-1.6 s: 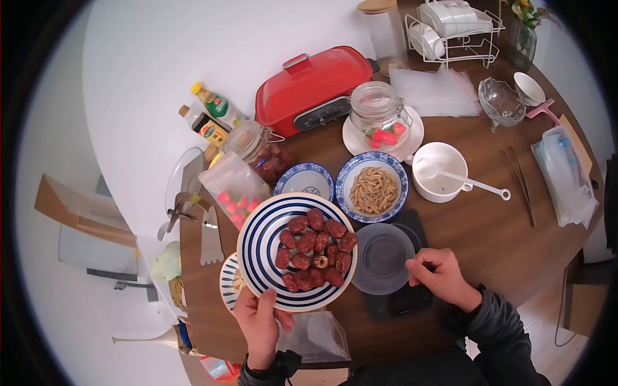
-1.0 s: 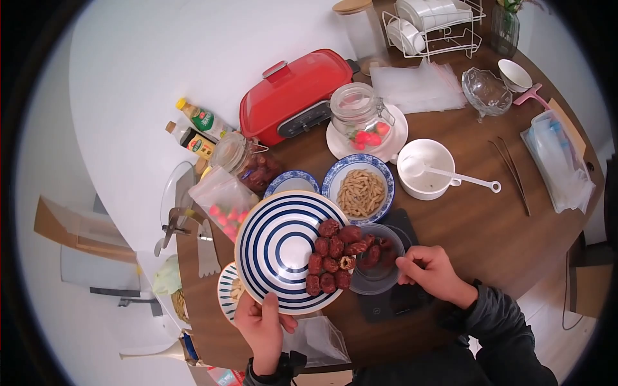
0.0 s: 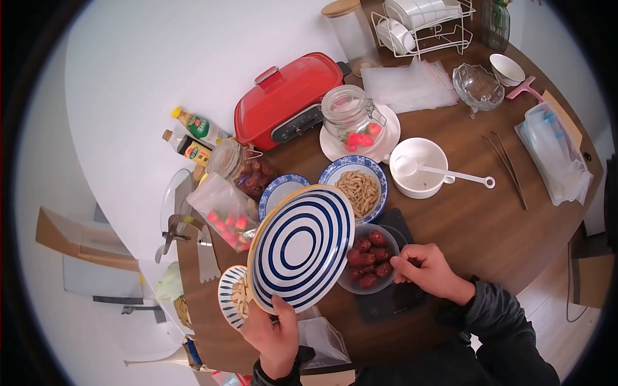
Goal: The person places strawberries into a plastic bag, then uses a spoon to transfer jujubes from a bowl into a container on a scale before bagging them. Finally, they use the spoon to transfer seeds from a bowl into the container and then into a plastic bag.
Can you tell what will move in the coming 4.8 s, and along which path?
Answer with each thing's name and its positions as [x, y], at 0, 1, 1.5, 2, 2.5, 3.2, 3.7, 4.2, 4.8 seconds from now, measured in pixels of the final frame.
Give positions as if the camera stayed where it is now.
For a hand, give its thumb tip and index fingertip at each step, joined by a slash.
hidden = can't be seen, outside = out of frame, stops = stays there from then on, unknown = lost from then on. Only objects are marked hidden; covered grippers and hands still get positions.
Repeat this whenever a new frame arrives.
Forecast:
blue and white ring-striped plate: [300, 249] [306, 287] [308, 278] [306, 274] stops
clear zip bag: [319, 343] [319, 343] [319, 343] [319, 343] [308, 347] [278, 357] [252, 344] [249, 304] [326, 312]
left hand: [274, 296]/[271, 292] [284, 319]/[293, 316] [291, 309]/[301, 308] [292, 309]/[304, 308] [317, 354]/[318, 343] outside [284, 371]/[266, 363] [278, 341]/[277, 321] [348, 357]/[353, 341]
right hand: [392, 261]/[397, 274] [404, 252]/[410, 267] [405, 250]/[413, 267] [401, 249]/[409, 265] [400, 248]/[406, 265] [408, 237]/[415, 262] [455, 218]/[458, 248] [485, 194]/[487, 209] [379, 327]/[351, 321]

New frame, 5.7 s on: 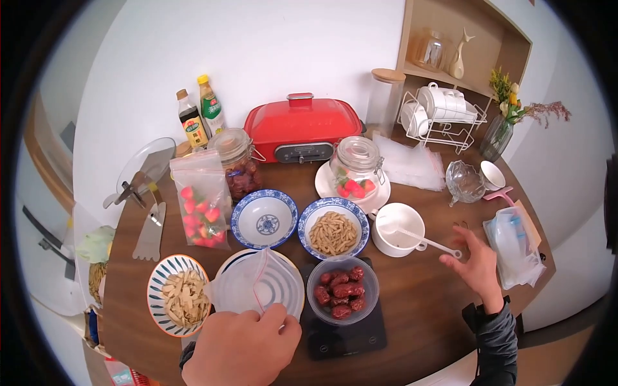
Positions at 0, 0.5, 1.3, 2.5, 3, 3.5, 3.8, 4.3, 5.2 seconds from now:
clear zip bag: [256, 288] [255, 288] [258, 287] [273, 288] [279, 283] [265, 268] [279, 273] [277, 276] [286, 296]
white long-handled spoon: [422, 239] [421, 221] [417, 252] [390, 254] [403, 267] [402, 285] [388, 300] [387, 300] [380, 306]
red jujube: hidden hidden hidden [326, 275] [299, 281] [271, 286] [254, 289] hidden hidden
left hand: [277, 338]/[279, 334] [272, 338]/[278, 331] [279, 339]/[292, 319] [293, 336]/[305, 320] [290, 328]/[299, 317] [271, 316]/[278, 298] [276, 329]/[292, 309] [273, 335]/[291, 311] [280, 364]/[302, 339]
right hand: [449, 253]/[458, 233] [428, 221]/[428, 216] [427, 251]/[423, 243] [419, 235]/[406, 237] [435, 274]/[422, 270] [398, 290]/[398, 282] [386, 305]/[384, 297] [383, 305]/[380, 298] [375, 313]/[377, 302]

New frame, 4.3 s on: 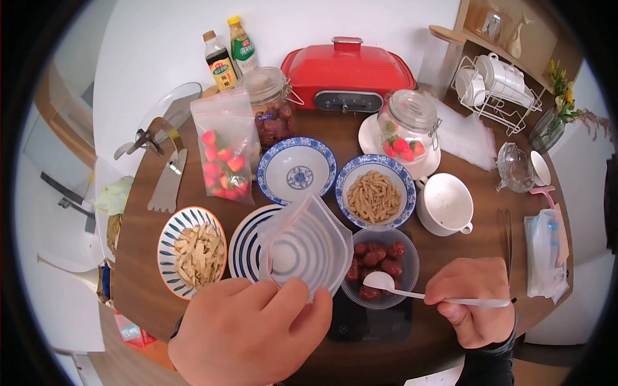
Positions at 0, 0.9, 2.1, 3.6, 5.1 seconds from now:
clear zip bag: [305, 246] [316, 276] [300, 264] [297, 255] [299, 254]
white long-handled spoon: [435, 298] [428, 304] [424, 312] stops
left hand: [292, 324]/[319, 300] [296, 365]/[329, 342] [282, 355]/[315, 326] [291, 335]/[311, 315] [293, 329]/[311, 311]
right hand: [431, 305]/[431, 298] [420, 314]/[426, 301] [414, 320]/[418, 309] [417, 316]/[424, 306] [419, 317]/[425, 307]

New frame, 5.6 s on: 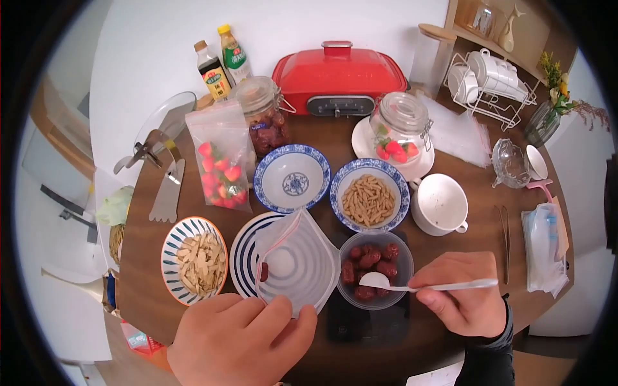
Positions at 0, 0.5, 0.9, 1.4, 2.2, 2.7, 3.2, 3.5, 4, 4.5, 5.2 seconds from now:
clear zip bag: [297, 261] [304, 267] [304, 265] [305, 271] [308, 271] [310, 269] [321, 266] [324, 262] [314, 257] [309, 262] [296, 265]
white long-handled spoon: [427, 287] [443, 282] [439, 279] [439, 270] [439, 254] [441, 219] [442, 269] [456, 278] [457, 267] [435, 290] [410, 288]
red jujube: [263, 271] [270, 274] [270, 272] hidden hidden hidden hidden hidden [282, 274] [277, 282] [264, 290]
red jujube: hidden hidden hidden hidden [385, 263] [390, 255] [360, 265] hidden hidden hidden hidden
left hand: [281, 337]/[311, 316] [284, 341]/[316, 322] [284, 338]/[312, 320] [293, 343]/[317, 323] [291, 343]/[319, 323] [294, 337]/[322, 322] [315, 324]/[339, 314] [316, 329]/[340, 317] [298, 328]/[327, 307] [294, 336]/[324, 315] [283, 335]/[311, 318]
right hand: [413, 294]/[417, 284] [426, 293]/[433, 283] [423, 287]/[431, 277] [426, 278]/[434, 262] [433, 254]/[433, 253] [453, 194]/[445, 207] [482, 276]/[459, 265] [484, 302]/[469, 280] [459, 281]/[460, 267] [426, 296]/[434, 287] [411, 303]/[409, 291]

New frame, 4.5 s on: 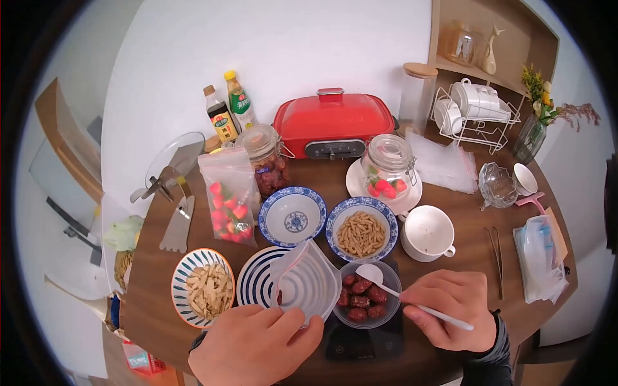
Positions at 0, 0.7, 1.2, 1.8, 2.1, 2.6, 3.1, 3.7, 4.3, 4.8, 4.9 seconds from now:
clear zip bag: [304, 282] [293, 282] [289, 280] [289, 285] [288, 284] [287, 286] [291, 286] [292, 287] stops
white long-handled spoon: [410, 301] [393, 303] [390, 302] [392, 300] [391, 299] [389, 299] [390, 299] stops
red jujube: [278, 297] [268, 302] [265, 300] [263, 301] [265, 300] [262, 300] [265, 299] stops
left hand: [292, 344]/[317, 324] [283, 341]/[305, 324] [280, 341]/[300, 326] [277, 348]/[299, 329] [282, 347]/[301, 329] [278, 351]/[298, 330] [281, 355]/[304, 333] [283, 354]/[305, 333] [282, 354]/[305, 333] [286, 355]/[310, 332] [287, 355]/[310, 333]
right hand: [404, 307]/[408, 298] [395, 317]/[391, 305] [395, 313]/[389, 304] [395, 315]/[390, 300] [391, 310]/[390, 302] [389, 309]/[387, 299] [387, 310]/[389, 301] [389, 307]/[389, 299] [387, 307]/[389, 298] [389, 302]/[390, 292] [389, 302]/[390, 292]

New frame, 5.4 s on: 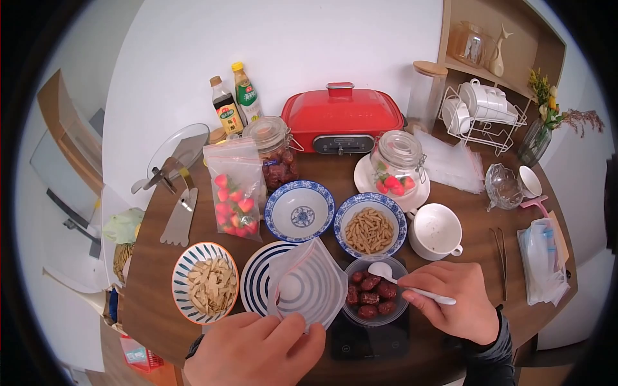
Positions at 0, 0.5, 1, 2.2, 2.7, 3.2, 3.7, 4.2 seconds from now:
clear zip bag: [307, 284] [293, 275] [300, 286] [308, 286] [315, 285] stops
white long-handled spoon: [410, 288] [424, 281] [434, 276] [424, 251] [434, 274] [439, 268] [422, 264] [412, 265]
red jujube: hidden hidden [382, 286] [378, 287] [355, 285] hidden hidden hidden
left hand: [297, 355]/[322, 333] [294, 332]/[307, 321] [298, 344]/[319, 328] [305, 341]/[327, 326] [318, 339]/[336, 327] [299, 337]/[321, 316] stops
right hand: [406, 293]/[407, 285] [416, 288]/[418, 279] [424, 277]/[426, 276] [431, 232]/[422, 244] [464, 261]/[442, 264] [443, 260]/[438, 262] [422, 260]/[417, 264] [416, 253]/[407, 260]

